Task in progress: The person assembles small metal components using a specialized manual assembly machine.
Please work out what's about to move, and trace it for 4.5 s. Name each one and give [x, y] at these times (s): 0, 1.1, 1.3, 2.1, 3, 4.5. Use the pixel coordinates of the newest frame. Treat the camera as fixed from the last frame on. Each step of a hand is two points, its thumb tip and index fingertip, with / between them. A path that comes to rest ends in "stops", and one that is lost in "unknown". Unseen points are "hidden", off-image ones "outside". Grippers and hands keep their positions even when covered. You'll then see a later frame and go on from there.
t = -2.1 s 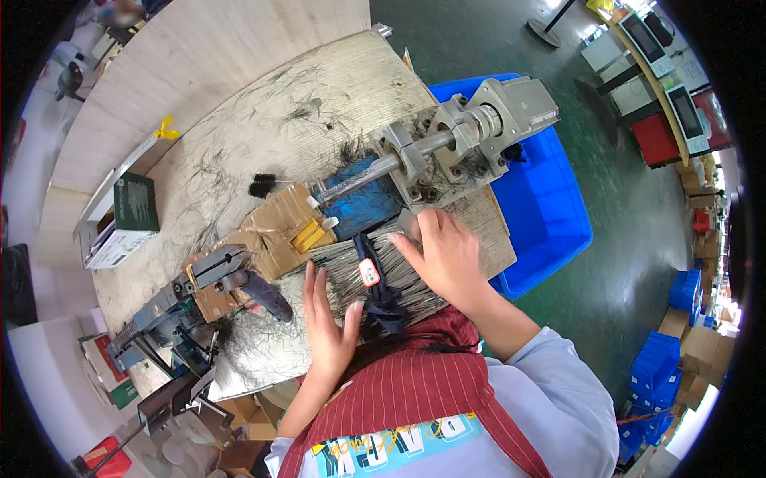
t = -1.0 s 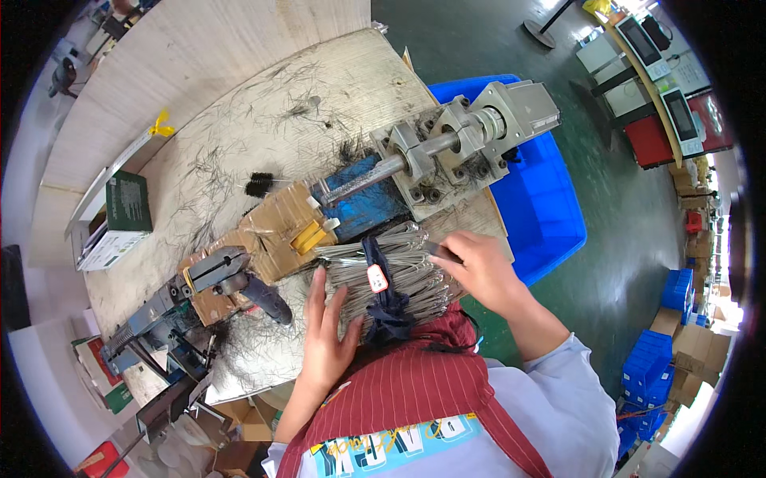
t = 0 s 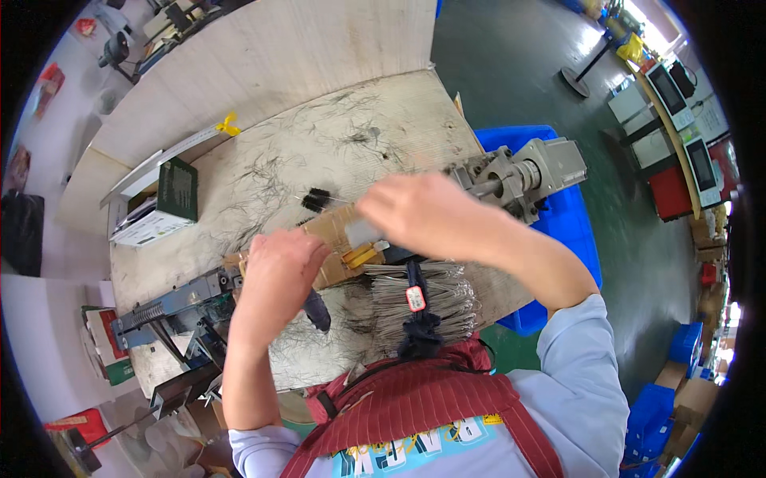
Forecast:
small flat metal comb plate: [363, 232] [325, 246] [313, 244] [364, 246] [412, 223] [347, 218]
dark cloth-wrapped clamp lever: [315, 308] [267, 321] [326, 312] [313, 302] stops
yellow bristle holder: [360, 255] [360, 255] [360, 255] [360, 255] [388, 233] [334, 247]
wire brush stem: hidden hidden hidden [350, 239] [329, 246] [329, 246]
tuft of black bristles: hidden hidden hidden hidden [379, 233] [339, 250]
left hand: [323, 251]/[314, 253] [275, 322]/[269, 319] [345, 320]/[344, 326] [260, 346]/[272, 348] [367, 237]/[384, 250] [294, 268]/[327, 243]
right hand: [385, 226]/[380, 217] [325, 254]/[333, 247] [325, 254]/[332, 244] [381, 249]/[370, 238] [401, 229]/[396, 207] [371, 238]/[365, 221]

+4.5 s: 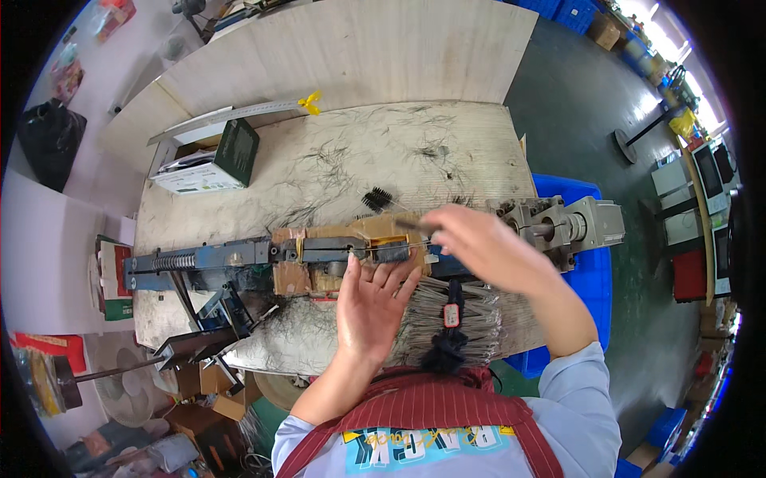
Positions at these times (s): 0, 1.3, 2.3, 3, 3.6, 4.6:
small flat metal comb plate: [414, 225] hidden hidden [403, 235] [390, 189] [538, 304]
dark cloth-wrapped clamp lever: [362, 295] [362, 295] [382, 291] [308, 295] [347, 292] [347, 292]
yellow bristle holder: [393, 249] [398, 257] [416, 255] stops
wire brush stem: [395, 246] [395, 246] [395, 246] [396, 219] [385, 200] hidden
tuft of black bristles: [393, 252] [398, 244] [398, 244] [395, 219] [385, 200] hidden
left hand: [350, 258]/[385, 243] [394, 271]/[404, 257] [238, 383]/[241, 385] [293, 320]/[291, 309] outside [431, 329]/[443, 311]
right hand: [433, 249]/[430, 231] [434, 268]/[420, 232] [379, 322]/[395, 306] [428, 228]/[428, 224] [415, 188]/[414, 189] [541, 304]/[542, 296]

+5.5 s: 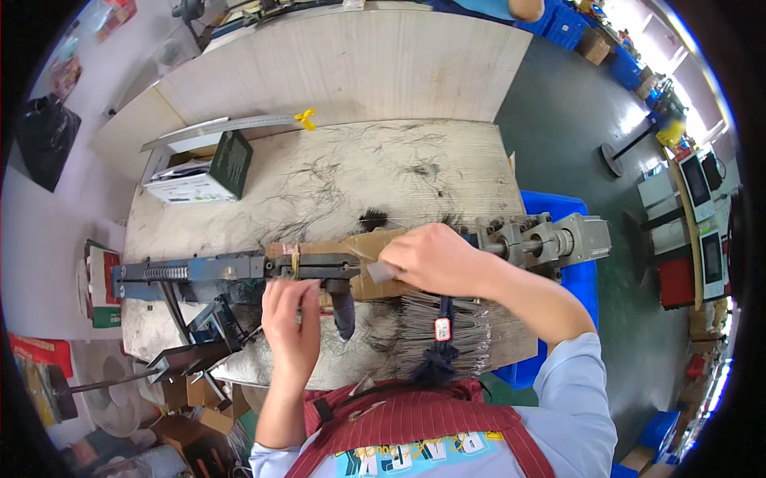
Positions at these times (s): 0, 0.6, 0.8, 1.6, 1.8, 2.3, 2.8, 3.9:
small flat metal comb plate: [381, 271] [359, 289] [357, 276] [351, 258] [366, 311] [402, 269] [413, 281] [415, 303]
dark cloth-wrapped clamp lever: [343, 312] [354, 316] [340, 310] [362, 324] [363, 325] [349, 317] stops
wire brush stem: [363, 263] hidden hidden hidden hidden [389, 261] [383, 265] [383, 265]
left hand: [320, 294]/[321, 288] [363, 309]/[355, 301] [355, 311]/[336, 298] [379, 327]/[373, 334] [395, 329]/[381, 329] [284, 346]/[291, 349] [257, 340]/[266, 346] [385, 266]/[398, 277]
right hand: [393, 272]/[395, 262] [378, 273]/[376, 268] [379, 272]/[376, 263] [368, 268]/[376, 262] [377, 308]/[384, 294] [414, 274]/[411, 260] [425, 290]/[422, 278] [431, 288]/[426, 270]

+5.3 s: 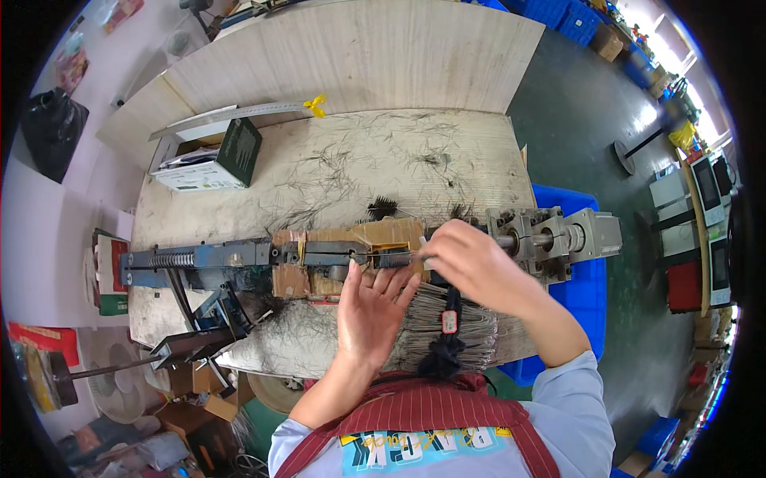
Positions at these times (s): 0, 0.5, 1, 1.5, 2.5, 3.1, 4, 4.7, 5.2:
small flat metal comb plate: [421, 256] [412, 211] [405, 236] [401, 236] [374, 224] [378, 189] [421, 242] [417, 240] [421, 257]
yellow bristle holder: [391, 256] [390, 254] [404, 255] [404, 253] [410, 252] [412, 251] [390, 255] [391, 254] [383, 256]
tuft of black bristles: [394, 258] [390, 254] [404, 256] [404, 256] [408, 253] [409, 253] [390, 253] [393, 254] [385, 255]
left hand: [350, 263]/[388, 251] [353, 265]/[389, 254] [367, 264]/[396, 268] [401, 292]/[406, 297] [407, 277]/[418, 257] [408, 279]/[420, 260] [360, 269]/[388, 260] [361, 270]/[391, 260] [356, 262]/[392, 259]
right hand: [432, 268]/[428, 253] [426, 232]/[427, 221] [414, 245]/[413, 233] [415, 246]/[412, 235] [380, 232]/[376, 220] [386, 203]/[388, 184] [438, 261]/[443, 252] [440, 253]/[444, 242] [422, 287]/[408, 249]

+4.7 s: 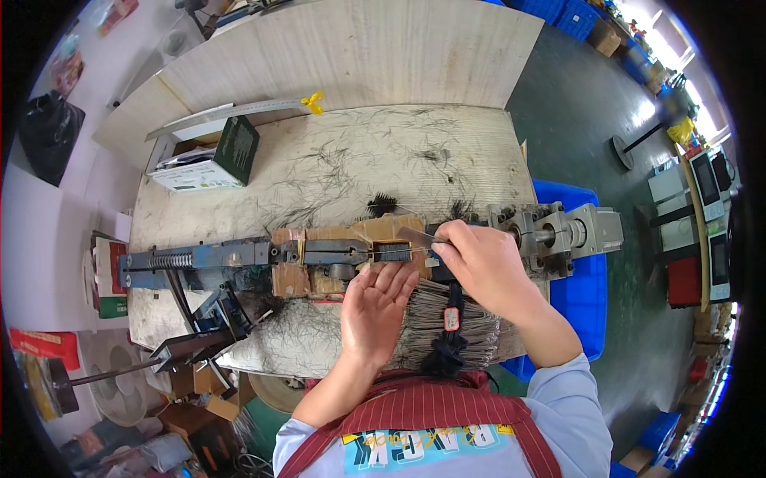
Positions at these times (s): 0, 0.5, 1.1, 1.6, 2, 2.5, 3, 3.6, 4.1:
small flat metal comb plate: [418, 238] [422, 255] [428, 274] [428, 269] [429, 266] [430, 262] [392, 197] [506, 320] [506, 297]
dark cloth-wrapped clamp lever: [358, 304] [358, 304] [358, 304] [377, 309] [390, 309] [330, 297] [369, 303] [369, 303] hidden
yellow bristle holder: [391, 252] [384, 254] [405, 258] stops
wire brush stem: [395, 251] [395, 251] [395, 251] [395, 251] [395, 251] [420, 239] [393, 210] hidden hidden
wire brush stem: hidden hidden hidden hidden hidden hidden hidden [477, 305] [482, 281]
tuft of black bristles: [394, 252] [386, 253] [402, 250] [402, 250] [402, 250] [427, 237] [391, 208] hidden hidden
thin metal feeder lever: [220, 376] [220, 376] [220, 376] [200, 383] [227, 372] stops
left hand: [362, 268]/[392, 258] [356, 261]/[393, 257] [413, 314]/[414, 293] [207, 392]/[212, 395] [253, 387]/[249, 387] [318, 329]/[313, 315] [246, 352]/[253, 338] [244, 352]/[251, 342] [433, 286]/[435, 273]
right hand: [441, 250]/[446, 240] [424, 285]/[409, 247] [453, 294]/[447, 276] [392, 317]/[400, 290] [407, 335]/[420, 306] [449, 249]/[446, 242] [425, 204]/[422, 203] [506, 324]/[515, 320] [520, 286]/[525, 279]

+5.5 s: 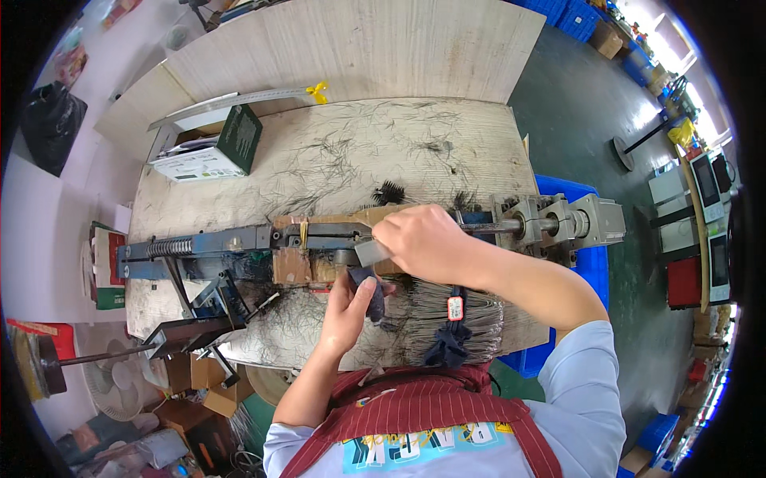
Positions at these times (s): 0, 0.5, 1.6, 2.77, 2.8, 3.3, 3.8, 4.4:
small flat metal comb plate: [372, 252] [367, 230] [402, 241] [431, 246] [427, 255] [402, 221] [407, 215] [396, 237]
dark cloth-wrapped clamp lever: [370, 294] [309, 276] [363, 289] [363, 289] [363, 289] [363, 289] [363, 289] hidden
yellow bristle holder: [408, 247] [408, 247] [408, 247] [416, 248] [413, 254] [413, 246] [412, 238] [391, 242]
left hand: [370, 279]/[374, 274] [329, 295]/[306, 284] [277, 321]/[289, 326] [394, 236]/[411, 248] [393, 236]/[411, 247] [396, 241]/[415, 252] [381, 237]/[408, 233] [349, 248]/[393, 243]
right hand: [388, 244]/[391, 236] [382, 238]/[388, 235] [419, 241]/[410, 230] [435, 249]/[433, 222] [433, 254]/[430, 227] [413, 224]/[421, 217] [417, 230]/[423, 217] [416, 250]/[421, 239]

